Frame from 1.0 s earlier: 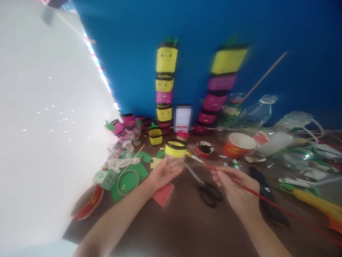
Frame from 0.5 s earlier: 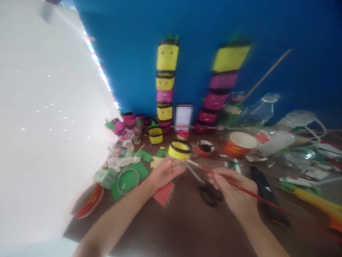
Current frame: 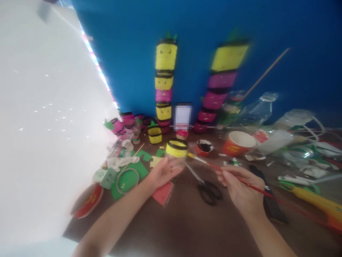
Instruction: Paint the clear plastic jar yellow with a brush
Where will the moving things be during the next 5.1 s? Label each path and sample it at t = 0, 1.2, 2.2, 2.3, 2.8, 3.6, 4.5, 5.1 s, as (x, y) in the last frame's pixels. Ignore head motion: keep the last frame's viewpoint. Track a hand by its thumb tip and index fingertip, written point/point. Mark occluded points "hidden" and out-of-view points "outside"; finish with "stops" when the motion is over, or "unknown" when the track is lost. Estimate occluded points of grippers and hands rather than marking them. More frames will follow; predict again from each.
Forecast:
long red-handled paintbrush: (248, 185) (244, 187) (245, 187) (246, 186) (246, 185) (239, 181) (237, 186) (238, 186)
left hand: (168, 157)/(175, 156) (170, 161)/(177, 156) (168, 159)/(176, 157) (168, 159)/(176, 158) (164, 157)/(175, 160) (164, 156)/(179, 161) (170, 164)/(177, 158) (174, 163)/(175, 156)
right hand: (220, 171)/(220, 168) (215, 172)/(213, 170) (216, 171)/(216, 169) (216, 171)/(216, 169) (218, 170)/(218, 167) (216, 168)/(211, 171) (212, 170)/(208, 174) (215, 171)/(210, 174)

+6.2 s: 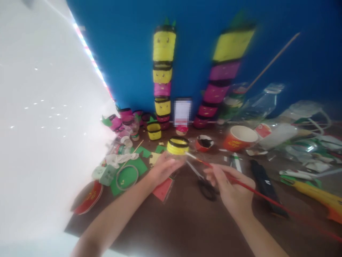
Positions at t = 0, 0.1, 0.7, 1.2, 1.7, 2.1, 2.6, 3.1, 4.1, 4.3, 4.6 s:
clear plastic jar with yellow paint and black rim: (177, 151) (176, 151) (174, 151) (174, 152) (175, 153) (178, 153) (176, 153) (166, 150) (167, 145) (168, 144) (172, 146)
long red-handled paintbrush: (240, 183) (245, 182) (241, 178) (241, 179) (244, 183) (243, 183) (243, 182) (245, 174) (221, 145) (232, 151) (242, 172)
left hand: (174, 160)/(178, 152) (172, 158)/(176, 152) (164, 151)/(179, 155) (164, 151)/(180, 157) (164, 152)/(181, 159) (165, 153)/(182, 161) (164, 153)/(181, 161) (158, 150)/(176, 153) (158, 145)/(168, 143) (160, 147)/(169, 144) (163, 148)/(172, 148)
right hand: (213, 165)/(209, 167) (216, 163)/(212, 166) (218, 163)/(215, 167) (218, 165)/(215, 168) (220, 170)/(220, 169) (216, 170)/(217, 169) (216, 170)/(217, 168) (218, 161)/(217, 159) (194, 142)/(194, 145) (207, 144)/(206, 147) (216, 161)/(218, 160)

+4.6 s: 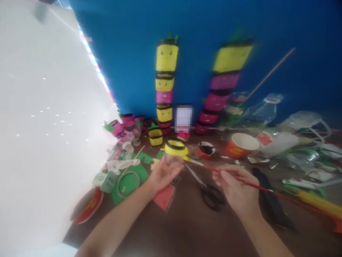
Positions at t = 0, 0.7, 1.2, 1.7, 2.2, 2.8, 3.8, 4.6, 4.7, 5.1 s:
long red-handled paintbrush: (246, 182) (244, 183) (242, 184) (243, 186) (246, 183) (240, 189) (246, 187) (248, 185) (249, 189) (238, 191)
left hand: (165, 155)/(174, 155) (165, 155)/(176, 158) (166, 156)/(176, 159) (165, 156)/(177, 161) (165, 156)/(177, 162) (170, 162)/(175, 158) (167, 160)/(175, 158) (166, 160)/(174, 158) (168, 162)/(173, 157) (172, 164)/(175, 153)
right hand: (219, 170)/(220, 169) (217, 170)/(218, 169) (214, 171)/(214, 169) (217, 173)/(216, 172) (219, 170)/(218, 169) (213, 175)/(212, 173) (218, 173)/(218, 171) (221, 170)/(221, 170) (221, 173)/(221, 173) (211, 174)/(209, 173)

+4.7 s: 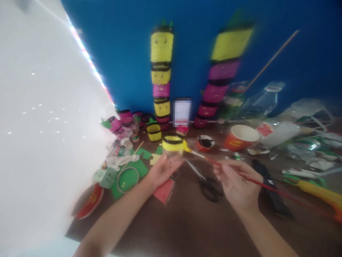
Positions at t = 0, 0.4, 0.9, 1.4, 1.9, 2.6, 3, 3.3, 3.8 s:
long red-handled paintbrush: (248, 179) (237, 182) (238, 181) (239, 179) (245, 181) (240, 183) (243, 185) (240, 184) (242, 186)
right hand: (220, 165)/(220, 165) (210, 167)/(208, 166) (211, 167)/(211, 167) (212, 165)/(211, 164) (220, 166)/(217, 166) (210, 165)/(210, 166) (213, 169)/(213, 169) (210, 166)/(210, 168) (211, 167)/(210, 169)

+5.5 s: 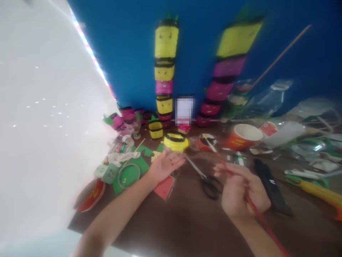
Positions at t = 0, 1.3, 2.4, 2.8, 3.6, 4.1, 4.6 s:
clear plastic jar with yellow paint and black rim: (174, 146) (171, 147) (164, 146) (167, 146) stops
long red-handled paintbrush: (241, 191) (210, 197) (216, 147) (233, 166) (221, 183) (229, 182) (225, 182)
left hand: (166, 150)/(170, 151) (174, 156)/(171, 148) (163, 149)/(164, 146) (172, 151)/(163, 148) (175, 155)/(163, 150) stops
right hand: (233, 174)/(224, 166) (197, 178)/(191, 176) (188, 144)/(186, 148) (207, 149)/(206, 149) (196, 165)/(195, 164) (204, 163)/(202, 163) (199, 164)/(199, 164)

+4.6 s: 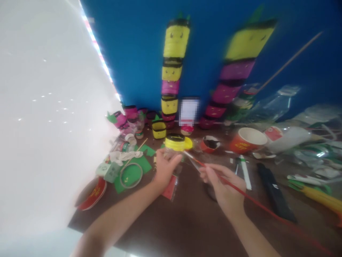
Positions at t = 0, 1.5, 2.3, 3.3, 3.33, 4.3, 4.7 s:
long red-handled paintbrush: (232, 186) (233, 190) (223, 194) (222, 196) (221, 195) (233, 182) (236, 183)
left hand: (180, 156)/(168, 151) (181, 157)/(168, 152) (182, 159)/(167, 153) (183, 159)/(167, 153) (183, 159)/(167, 153) (174, 154)/(172, 154) (171, 154)/(174, 154)
right hand: (206, 166)/(204, 166) (207, 168)/(206, 169) (201, 174)/(199, 173) (201, 175)/(198, 174) (201, 175)/(198, 173) (212, 167)/(209, 168) (213, 167)/(211, 168)

